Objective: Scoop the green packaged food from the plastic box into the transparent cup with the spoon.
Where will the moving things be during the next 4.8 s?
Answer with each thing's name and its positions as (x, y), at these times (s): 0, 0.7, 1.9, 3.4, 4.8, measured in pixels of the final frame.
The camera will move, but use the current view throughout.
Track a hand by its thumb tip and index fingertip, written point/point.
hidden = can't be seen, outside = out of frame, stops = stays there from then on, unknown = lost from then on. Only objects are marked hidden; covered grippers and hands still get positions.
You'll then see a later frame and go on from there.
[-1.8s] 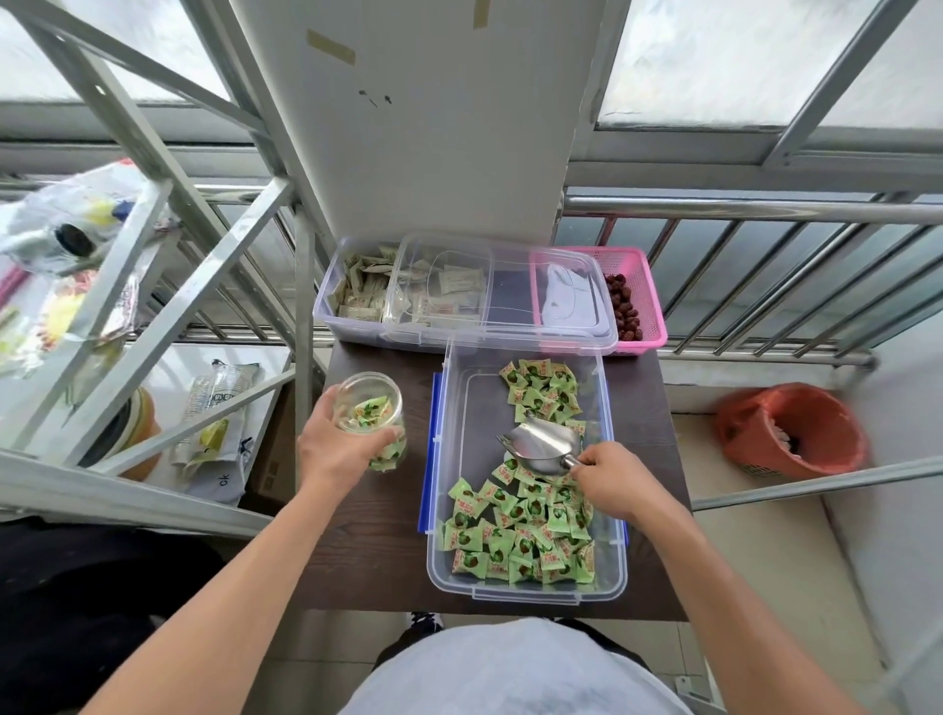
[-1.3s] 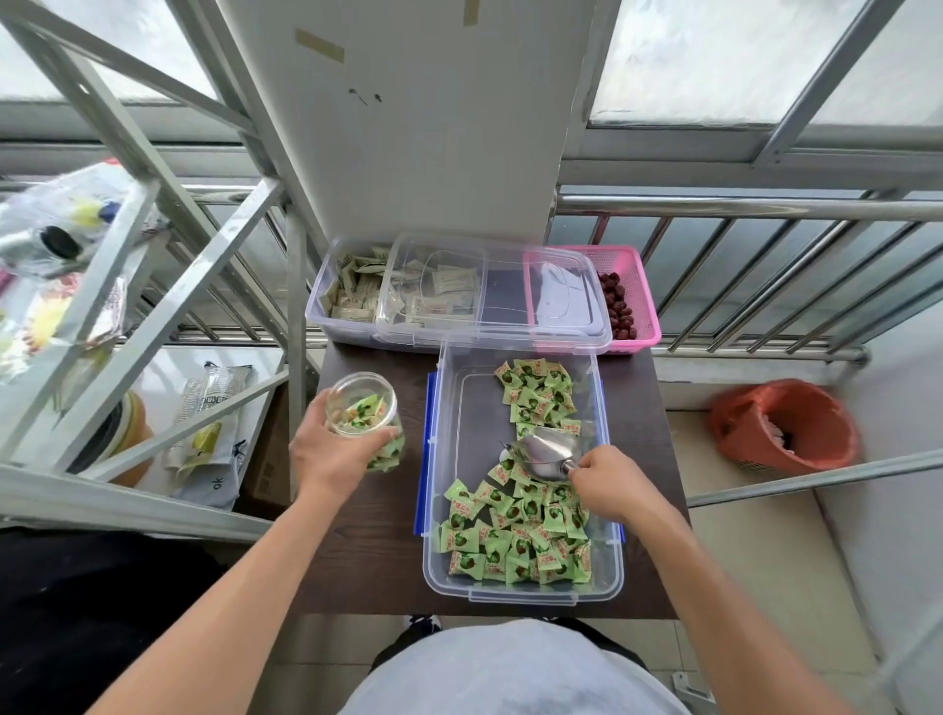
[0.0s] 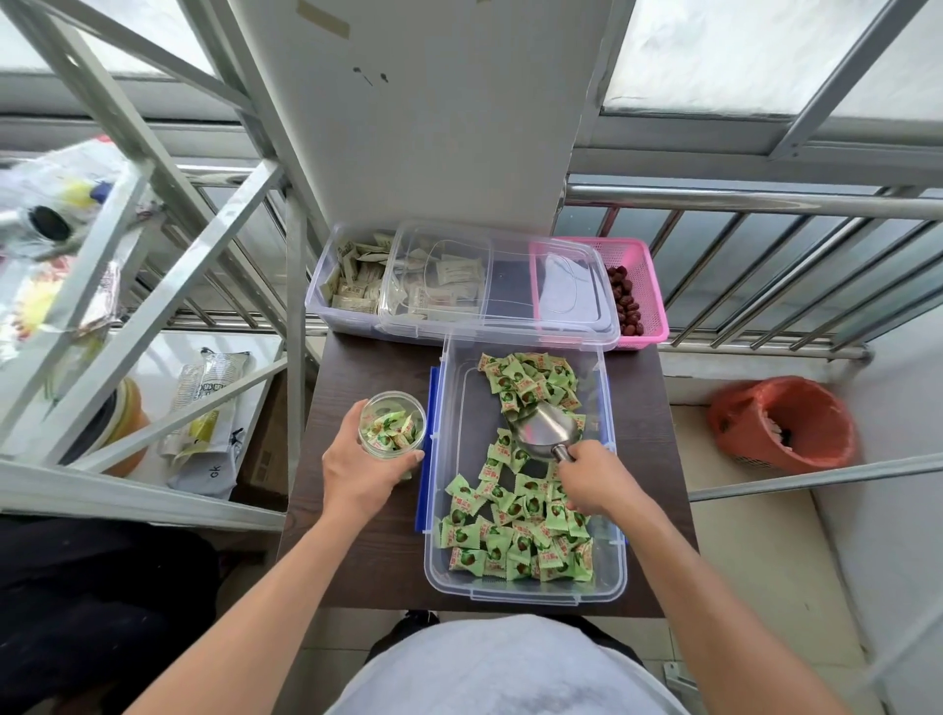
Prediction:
metal scoop: (545, 431) (514, 399) (517, 411) (448, 433) (500, 393)
scoopful of green packets: hidden (493, 366) (487, 391) hidden hidden
right hand: (571, 469)/(561, 478) (536, 442)/(526, 447) (550, 451)/(541, 459) (494, 426)/(522, 462) (505, 422)/(496, 425)

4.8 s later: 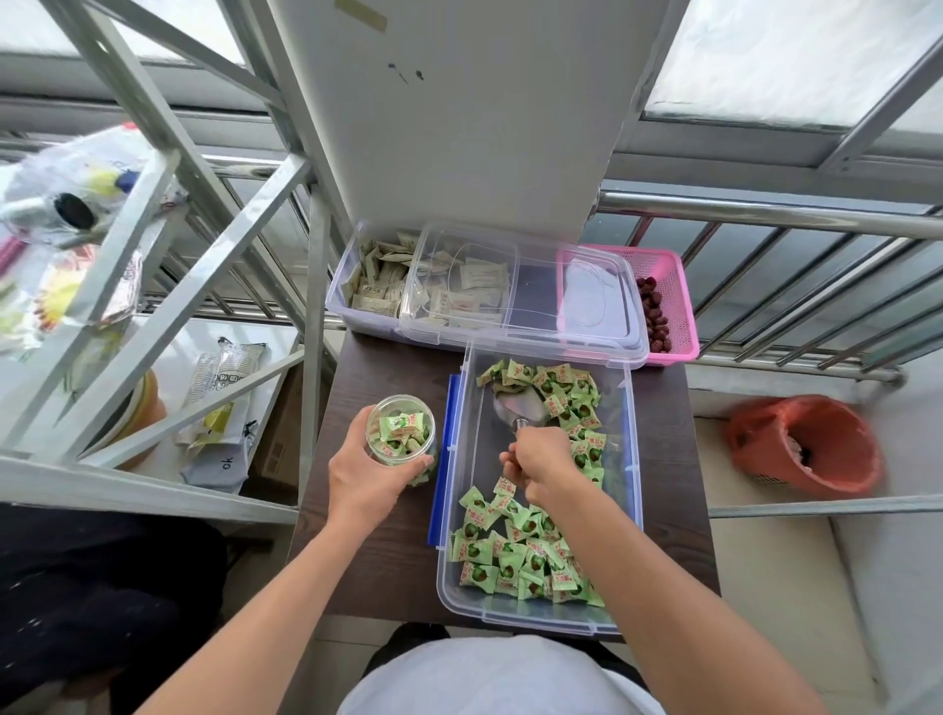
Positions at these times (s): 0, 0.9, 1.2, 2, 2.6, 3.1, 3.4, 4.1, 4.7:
transparent cup: (401, 435) (402, 432) (403, 433) (406, 430) (398, 431) (383, 413) (381, 427) (389, 436) (408, 434)
metal scoop: (520, 407) (513, 399) (518, 401) (532, 412) (451, 436) (550, 449) (511, 443) (511, 404) (499, 432)
green food packet: hidden hidden (488, 373) (501, 385) (393, 430) hidden hidden hidden hidden
green food packet: hidden hidden hidden (473, 404) (473, 404) (473, 404) (473, 404) (495, 376) (457, 411)
left hand: (431, 460)/(382, 409) (435, 462)/(387, 408) (434, 461)/(388, 408) (436, 461)/(390, 406) (428, 467)/(399, 414) (414, 438)/(357, 394) (415, 440)/(361, 398) (426, 455)/(373, 408) (445, 460)/(401, 408)
right hand: (524, 437)/(515, 439) (534, 439)/(527, 445) (549, 439)/(542, 433) (567, 460)/(555, 472) (518, 440)/(534, 471) (590, 462)/(605, 484) (543, 474)/(540, 491) (530, 450)/(523, 446) (558, 471)/(540, 487)

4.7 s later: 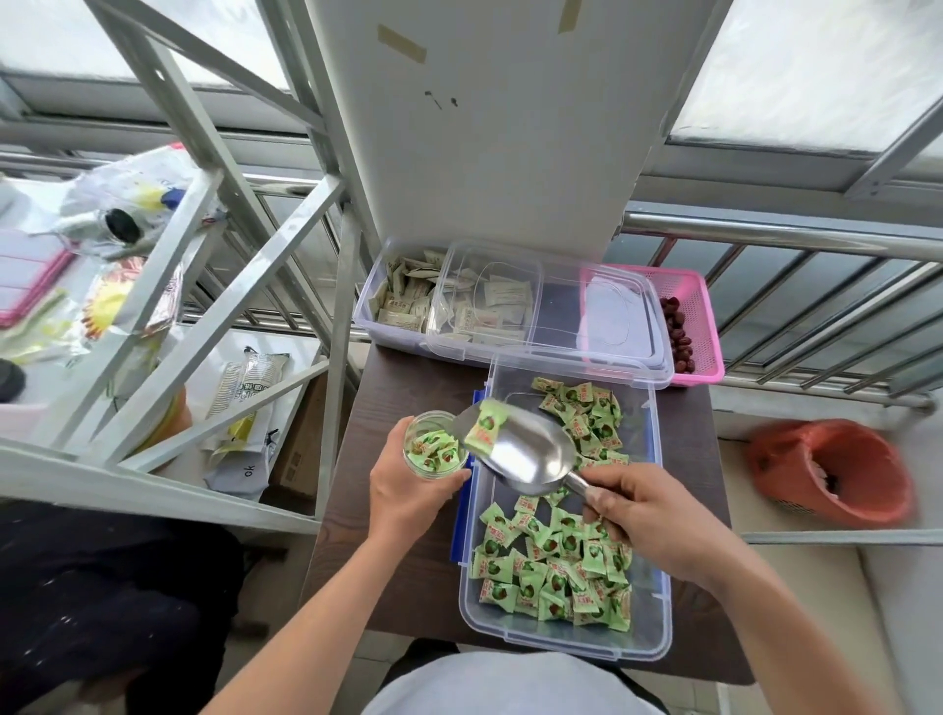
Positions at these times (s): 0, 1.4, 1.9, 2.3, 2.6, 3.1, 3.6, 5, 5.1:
metal scoop: (526, 450) (588, 464) (550, 420) (563, 436) (565, 437) (494, 463) (502, 479) (540, 414) (540, 418)
scoopful of green packets: hidden hidden (537, 397) (550, 408) (555, 412) (468, 452) hidden hidden hidden
left hand: (470, 476)/(427, 422) (455, 471)/(402, 426) (459, 469)/(408, 426) (461, 469)/(412, 423) (464, 473)/(409, 422) (467, 484)/(443, 438) (464, 482)/(433, 434) (464, 462)/(409, 413) (465, 462)/(411, 413)
right hand: (585, 490)/(567, 506) (605, 486)/(608, 512) (568, 456)/(560, 471) (591, 487)/(578, 496) (600, 490)/(583, 489) (535, 470)/(537, 508) (560, 469)/(557, 500) (567, 462)/(556, 456) (566, 465)/(555, 466)

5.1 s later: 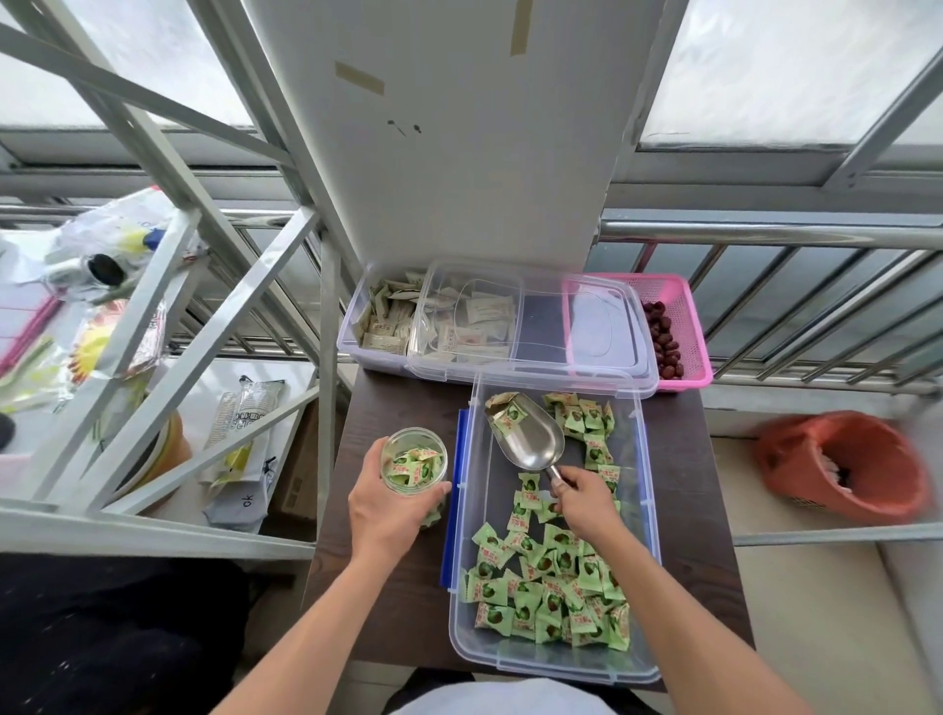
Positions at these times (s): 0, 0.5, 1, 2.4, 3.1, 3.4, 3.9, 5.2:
metal scoop: (528, 433) (525, 434) (521, 425) (462, 469) (522, 418) (533, 436) (554, 466) (455, 486)
left hand: (450, 486)/(394, 439) (448, 485)/(392, 439) (448, 486)/(393, 439) (441, 496)/(400, 452) (447, 487)/(392, 439) (449, 491)/(392, 441) (450, 487)/(393, 440) (449, 498)/(419, 454)
right hand: (556, 480)/(545, 482) (556, 477)/(545, 481) (542, 460)/(544, 475) (511, 464)/(513, 490) (588, 491)/(557, 449) (586, 501)/(561, 465) (587, 490)/(579, 507) (509, 497)/(505, 530)

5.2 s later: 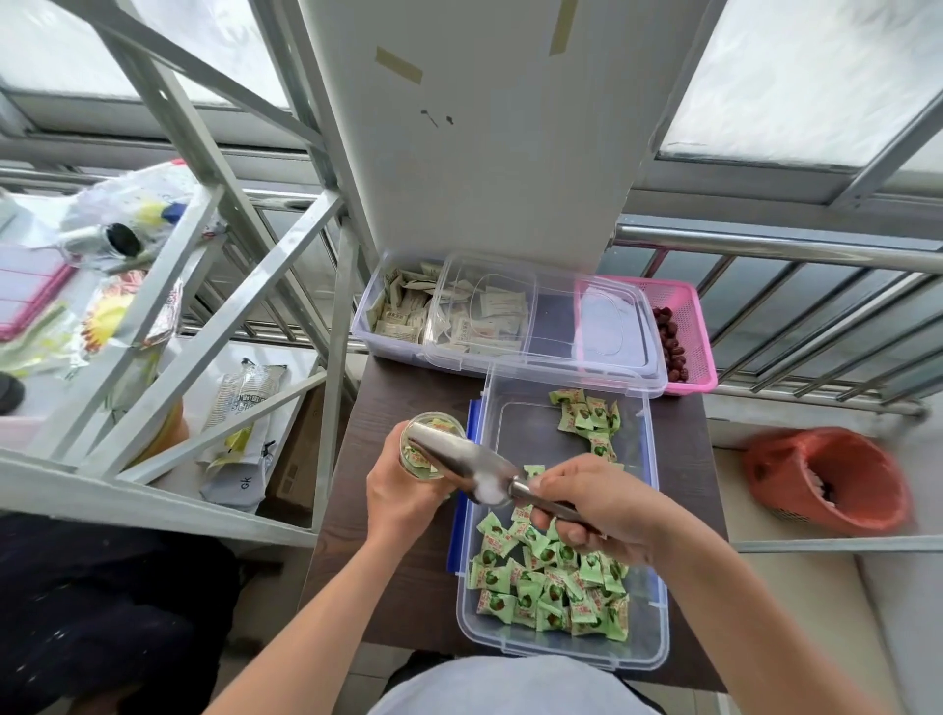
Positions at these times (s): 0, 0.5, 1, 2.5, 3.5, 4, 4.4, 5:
metal scoop: (476, 469) (569, 412) (616, 475) (549, 445) (498, 448) (474, 460) (473, 446) (484, 420)
scoopful of green packets: hidden hidden hidden (521, 431) (439, 451) hidden hidden hidden
left hand: (462, 484)/(435, 439) (461, 482)/(420, 436) (454, 470)/(404, 430) (470, 480)/(428, 431) (458, 480)/(421, 438) (470, 497)/(447, 444) (465, 495)/(438, 446) (450, 486)/(410, 444)
right hand: (528, 482)/(523, 514) (610, 456)/(584, 465) (629, 498)/(627, 517) (591, 493)/(583, 503) (549, 445)/(561, 471) (530, 468)/(534, 478) (532, 451)/(534, 465) (541, 433)/(525, 430)

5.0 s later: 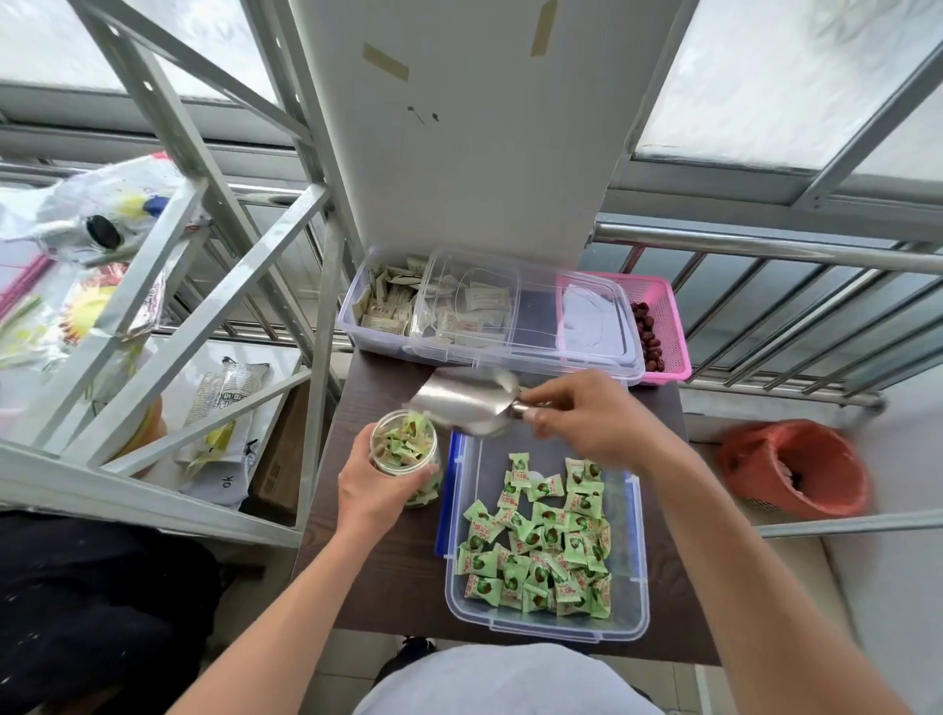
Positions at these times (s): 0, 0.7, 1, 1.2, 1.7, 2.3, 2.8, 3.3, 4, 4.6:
metal scoop: (471, 401) (523, 420) (518, 421) (514, 420) (520, 413) (467, 455) (478, 454) (571, 462) (518, 416) (515, 435)
green food packet: hidden (493, 389) (493, 389) (493, 389) (505, 394) (430, 446) hidden hidden hidden hidden
green food packet: hidden hidden hidden hidden hidden hidden hidden hidden (498, 394) (475, 419)
left hand: (438, 471)/(397, 431) (436, 469)/(389, 428) (436, 474)/(392, 430) (437, 474)/(393, 428) (436, 479)/(389, 432) (443, 472)/(418, 427) (442, 477)/(407, 430) (431, 466)/(385, 425) (445, 468)/(396, 424) (449, 465)/(403, 422)
right hand: (526, 412)/(511, 410) (545, 450)/(546, 473) (533, 451)/(536, 476) (525, 441)/(524, 463) (540, 453)/(538, 471) (511, 465)/(524, 504) (542, 453)/(537, 486) (593, 479)/(597, 498) (543, 449)/(540, 452) (559, 468)/(550, 487)

